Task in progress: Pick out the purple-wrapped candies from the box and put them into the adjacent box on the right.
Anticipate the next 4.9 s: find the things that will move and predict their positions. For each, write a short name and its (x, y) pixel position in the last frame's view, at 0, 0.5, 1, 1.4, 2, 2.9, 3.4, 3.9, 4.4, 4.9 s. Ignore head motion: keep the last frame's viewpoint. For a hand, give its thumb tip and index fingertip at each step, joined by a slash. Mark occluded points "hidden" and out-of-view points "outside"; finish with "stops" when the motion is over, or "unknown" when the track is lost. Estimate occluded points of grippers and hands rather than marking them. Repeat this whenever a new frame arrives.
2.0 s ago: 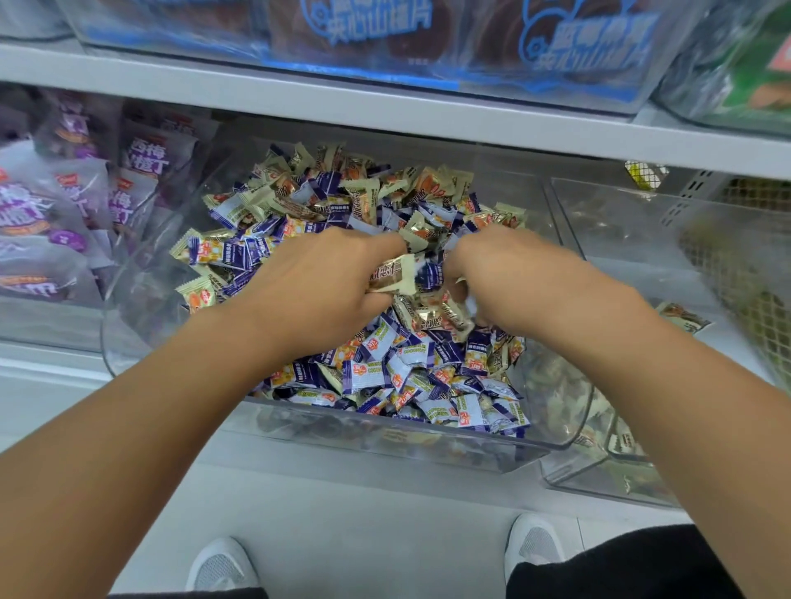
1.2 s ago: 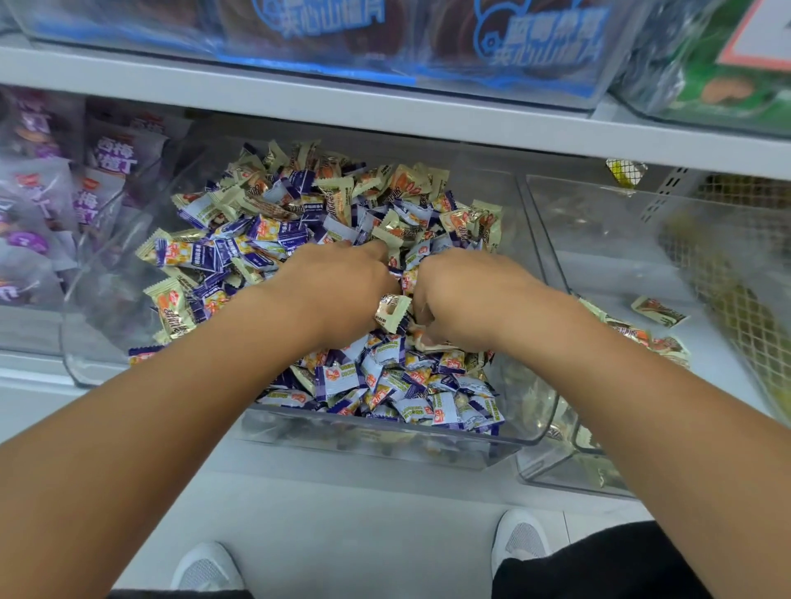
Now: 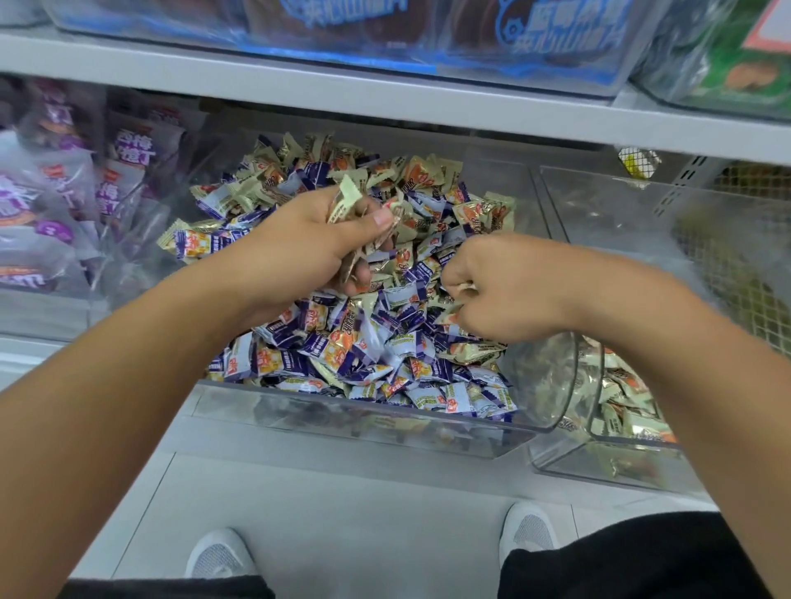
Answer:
bunch of pale gold wrapped candies: (356, 222) (374, 255) (404, 254) (653, 234) hidden hidden hidden hidden hidden hidden
bunch of pale gold wrapped candies: (461, 296) (447, 355) (512, 284) (697, 297) (744, 296) hidden hidden hidden hidden hidden
left hand: (389, 216)/(388, 227) (399, 250)/(396, 265) (436, 259)/(430, 270) (694, 244)/(675, 253) (703, 286)/(680, 236) (465, 276)/(462, 254) (352, 303)/(356, 306) (370, 289)/(367, 249) (380, 285)/(347, 275) (364, 216)/(351, 221)
right hand: (470, 307)/(488, 300) (456, 371)/(453, 345) (481, 307)/(489, 314) (677, 289)/(683, 301) (719, 243)/(697, 287) (628, 249)/(626, 265) (458, 282)/(476, 279) (395, 278)/(380, 251) (414, 296)/(414, 265) (420, 260)/(433, 263)

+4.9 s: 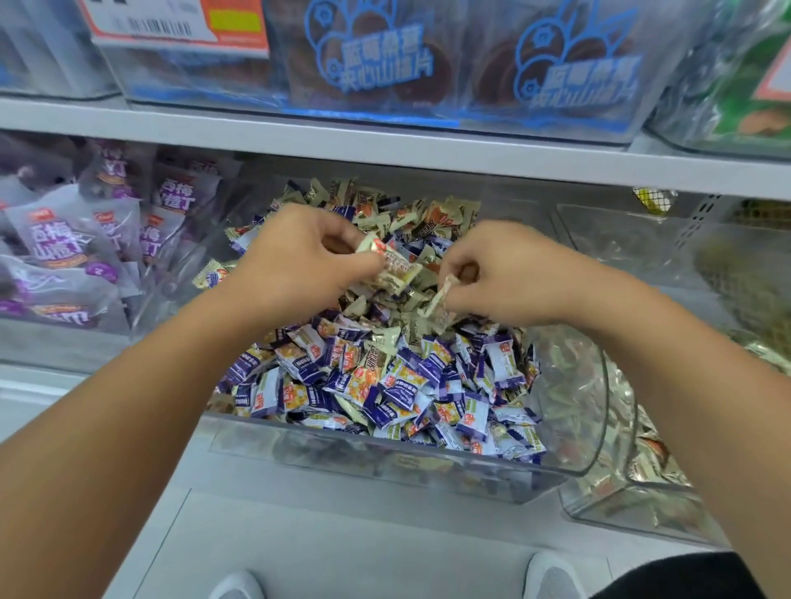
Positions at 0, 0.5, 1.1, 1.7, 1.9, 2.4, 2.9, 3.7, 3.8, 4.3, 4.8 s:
bunch of pale gold wrapped candies: (389, 262) (390, 264) (344, 283) (355, 282) (358, 281) (344, 277) (407, 276) (434, 293) (458, 269) (680, 302) (653, 357)
bunch of pale gold wrapped candies: (441, 296) (460, 292) (418, 326) (453, 275) (451, 263) (424, 272) (489, 255) (526, 282) (549, 274) outside (784, 364)
left hand: (388, 255)/(375, 259) (381, 247)/(374, 248) (333, 243)/(338, 233) (373, 292)/(352, 304) (358, 241)/(348, 262) (342, 231)/(354, 259) (424, 285)/(430, 254) (440, 275)/(432, 280) (472, 260)/(461, 269) (711, 256)/(689, 276) (700, 259)/(715, 278)
right hand: (442, 296)/(454, 299) (444, 266)/(446, 270) (404, 369)/(398, 344) (425, 290)/(446, 276) (435, 275)/(431, 258) (431, 278)/(434, 281) (461, 273)/(488, 281) (516, 278)/(525, 281) (536, 273)/(550, 282) (755, 328)/(770, 339) (733, 328)/(718, 333)

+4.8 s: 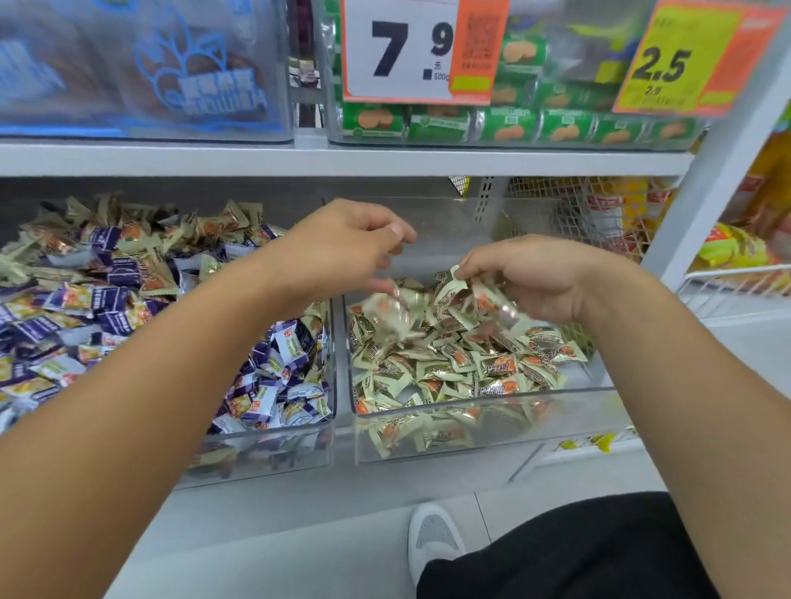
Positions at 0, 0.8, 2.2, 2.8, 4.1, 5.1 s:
bunch of pale gold wrapped candies: hidden hidden (134, 251) (130, 299) (69, 299) (38, 291)
bunch of pale gold wrapped candies: hidden hidden hidden (249, 292) (119, 299) (140, 295)
left hand: (400, 228)/(419, 241) (153, 308)/(150, 280) (187, 256)/(109, 281) (159, 322)/(168, 303) (109, 317)/(101, 295) (85, 298)/(78, 306)
right hand: (453, 278)/(448, 284) (246, 284)/(240, 272) (313, 270)/(300, 275) (244, 293)/(274, 280) (100, 321)/(90, 305) (117, 320)/(129, 304)

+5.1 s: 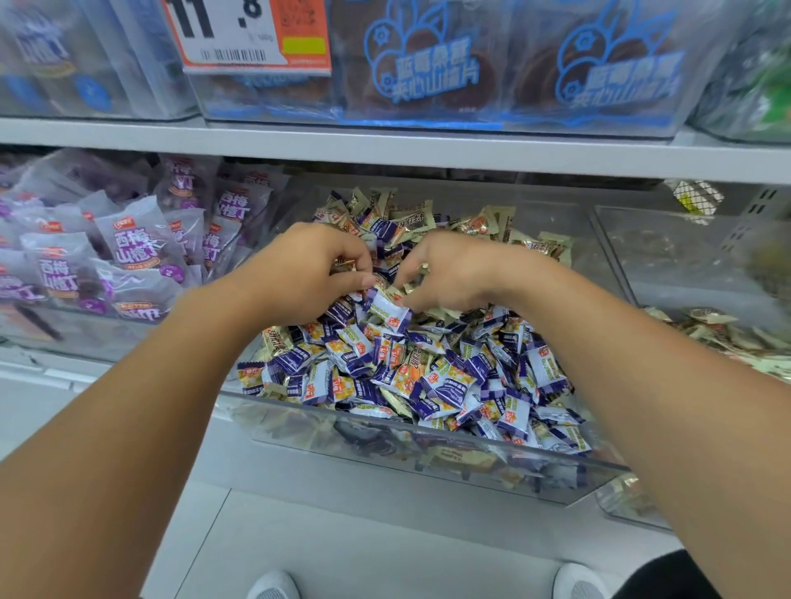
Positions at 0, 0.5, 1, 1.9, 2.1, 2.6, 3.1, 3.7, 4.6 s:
bunch of pale gold wrapped candies: (346, 266) (469, 274) (745, 284) hidden hidden hidden hidden hidden hidden
bunch of pale gold wrapped candies: (410, 282) (545, 281) (786, 322) hidden hidden hidden hidden hidden hidden
left hand: (375, 277)/(368, 283) (461, 238)/(449, 266) (728, 235)/(713, 268) (552, 321)/(537, 265) (459, 341)/(437, 298) (424, 318)/(411, 275) (428, 311)/(413, 259) (492, 334)/(482, 242) (451, 329)/(421, 246)
right hand: (395, 301)/(395, 288) (501, 260)/(514, 274) (752, 289)/(728, 303) (727, 222)/(678, 227) (492, 367)/(435, 363) (475, 205)/(489, 234) (439, 222)/(457, 235) (490, 272)/(506, 277) (434, 225)/(456, 258)

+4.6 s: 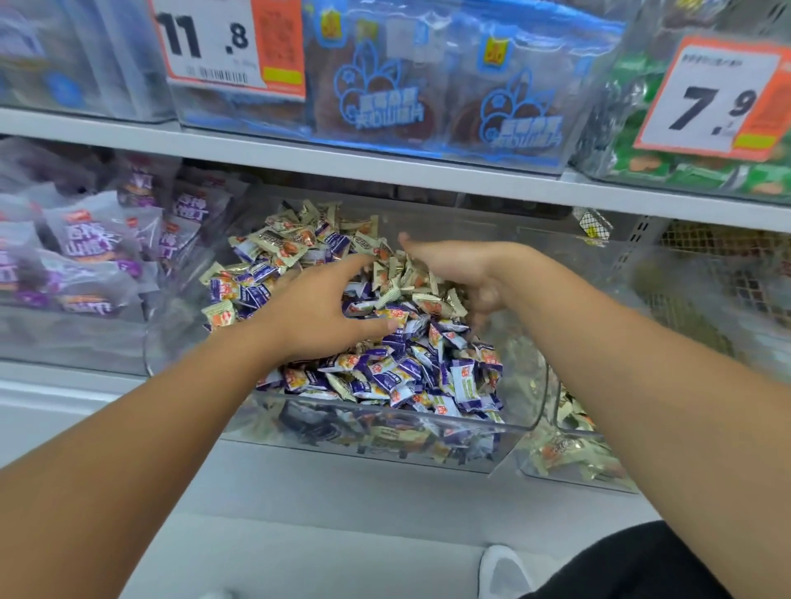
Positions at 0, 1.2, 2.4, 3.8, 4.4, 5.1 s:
bunch of pale gold wrapped candies: hidden (377, 265) (380, 290) (500, 279) (616, 307) hidden
bunch of pale gold wrapped candies: hidden (478, 274) (453, 275) (607, 293) (676, 319) hidden
left hand: (400, 322)/(374, 252) (402, 265)/(399, 274) (397, 297)/(409, 285) (523, 281)/(502, 289) (620, 326)/(637, 251) (436, 322)/(431, 282)
right hand: (386, 234)/(404, 265) (462, 252)/(449, 284) (473, 329)/(473, 322) (584, 309)/(595, 318) (650, 294)/(625, 315) (476, 280)/(459, 273)

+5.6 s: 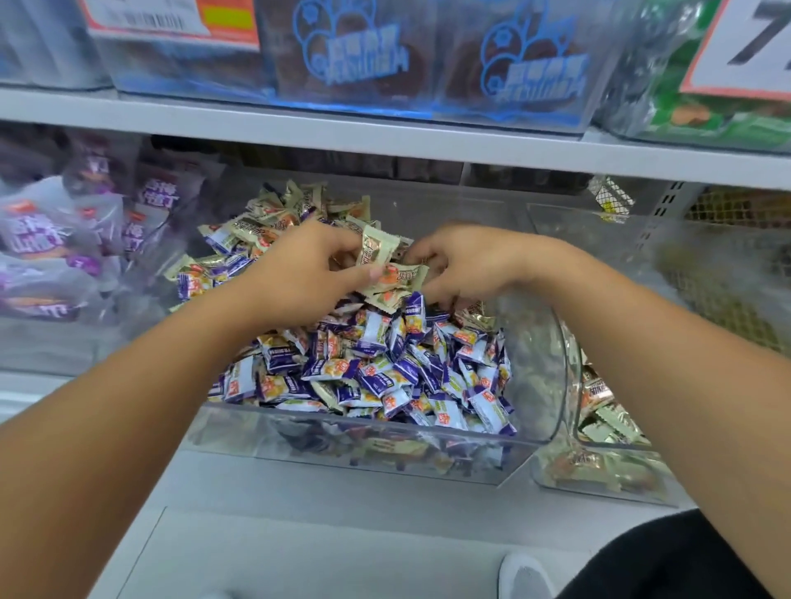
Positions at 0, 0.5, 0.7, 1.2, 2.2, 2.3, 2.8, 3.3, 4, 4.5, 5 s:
bunch of pale gold wrapped candies: (374, 248) (355, 254) (374, 287) (354, 234) (363, 254) (371, 257) (362, 262) (363, 251) (611, 254) (623, 288) hidden
bunch of pale gold wrapped candies: (408, 277) (410, 252) (432, 282) (444, 255) (442, 249) (447, 262) (444, 287) (453, 279) (682, 302) (676, 299) hidden
left hand: (384, 267)/(343, 282) (362, 260)/(375, 267) (413, 316)/(384, 284) (364, 229)/(331, 257) (395, 285)/(373, 258) (389, 286)/(372, 259) (385, 283)/(360, 242) (375, 259)/(362, 240) (627, 274)/(612, 264) (637, 311)/(666, 256) (602, 282)/(609, 256)
right hand: (417, 296)/(400, 273) (432, 258)/(420, 258) (459, 256)/(447, 281) (450, 274)/(451, 275) (435, 278)/(458, 275) (437, 300)/(478, 287) (453, 319)/(470, 294) (464, 299)/(484, 285) (658, 318)/(665, 326) (673, 308)/(657, 292) (611, 404)/(565, 372)

